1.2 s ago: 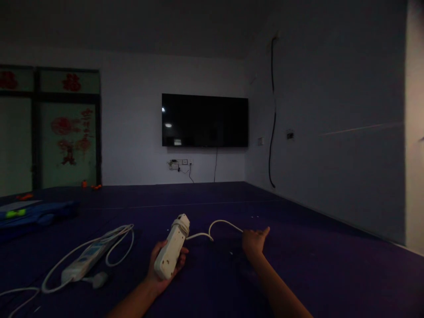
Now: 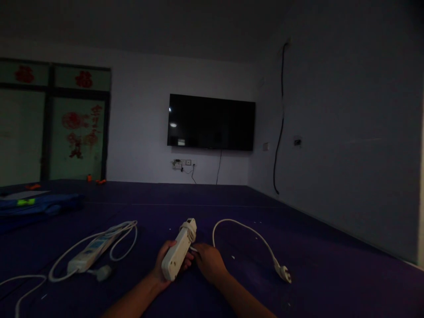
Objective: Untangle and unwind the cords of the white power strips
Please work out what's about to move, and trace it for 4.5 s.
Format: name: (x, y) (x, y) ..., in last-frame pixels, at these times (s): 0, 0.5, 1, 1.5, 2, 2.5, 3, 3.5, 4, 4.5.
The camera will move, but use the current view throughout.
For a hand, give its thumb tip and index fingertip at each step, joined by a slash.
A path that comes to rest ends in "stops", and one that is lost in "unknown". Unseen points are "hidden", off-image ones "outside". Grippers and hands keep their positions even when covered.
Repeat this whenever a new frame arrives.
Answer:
right hand: (195, 252)/(192, 255) (197, 250)/(195, 254) (199, 247)/(197, 249) (198, 245)/(198, 249) (201, 244)/(199, 246) (198, 252)/(198, 255) (197, 255)/(197, 257) (199, 254)/(198, 255) (198, 255)/(196, 254) (197, 258)/(197, 259)

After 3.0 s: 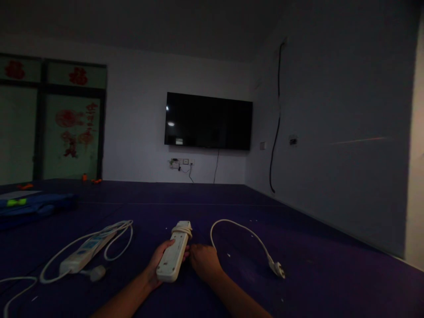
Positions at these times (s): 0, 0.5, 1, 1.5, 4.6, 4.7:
white power strip with cord and plug: (175, 252) (176, 254) (176, 254) (177, 254) (178, 260) (177, 261)

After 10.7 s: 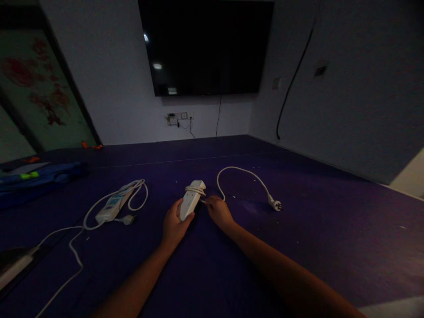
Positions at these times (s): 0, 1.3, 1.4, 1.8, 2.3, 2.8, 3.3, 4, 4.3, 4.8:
white power strip with cord and plug: (191, 200) (195, 199) (194, 200) (196, 200) (196, 203) (203, 207) stops
left hand: (192, 214)/(183, 199) (194, 216)/(186, 200) (194, 217)/(186, 201) (195, 218)/(188, 204) (194, 219)/(189, 205) (199, 226)/(196, 209) (200, 227)/(196, 210) (200, 228)/(198, 210) (195, 227)/(195, 208) (198, 224)/(193, 206)
right hand: (207, 204)/(202, 206) (215, 195)/(207, 184) (216, 195)/(209, 184) (216, 196)/(210, 184) (222, 195)/(219, 183) (241, 194)/(238, 190) (226, 201)/(220, 194) (227, 203)/(221, 197) (227, 204)/(219, 199) (226, 204)/(219, 200)

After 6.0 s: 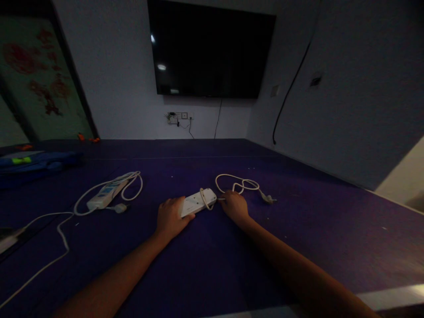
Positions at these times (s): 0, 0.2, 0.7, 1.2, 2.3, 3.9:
white power strip with cord and plug: (196, 202) (197, 202) (190, 196) (191, 198) stops
left hand: (192, 215)/(186, 200) (192, 216)/(187, 198) (187, 207)/(178, 195) (188, 209)/(181, 197) (188, 210)/(181, 196) (190, 212)/(183, 196)
right hand: (221, 200)/(221, 200) (223, 197)/(222, 197) (225, 196)/(224, 194) (215, 196)/(212, 187) (213, 197)/(218, 206) (212, 198)/(217, 209)

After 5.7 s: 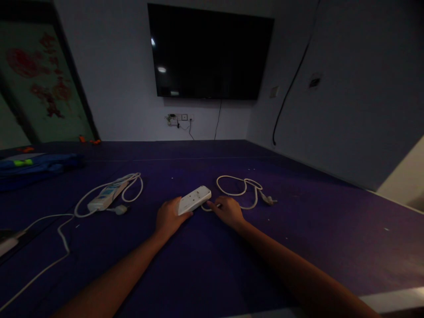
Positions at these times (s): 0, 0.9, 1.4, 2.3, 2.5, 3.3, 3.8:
white power strip with cord and plug: (193, 201) (194, 194) (201, 199) (189, 199) (189, 200) (188, 205) (187, 207)
right hand: (208, 204)/(215, 210) (216, 200)/(220, 203) (229, 187)/(229, 194) (230, 186)/(231, 193) (228, 187)/(230, 193) (223, 190)/(224, 196) (223, 190)/(224, 195)

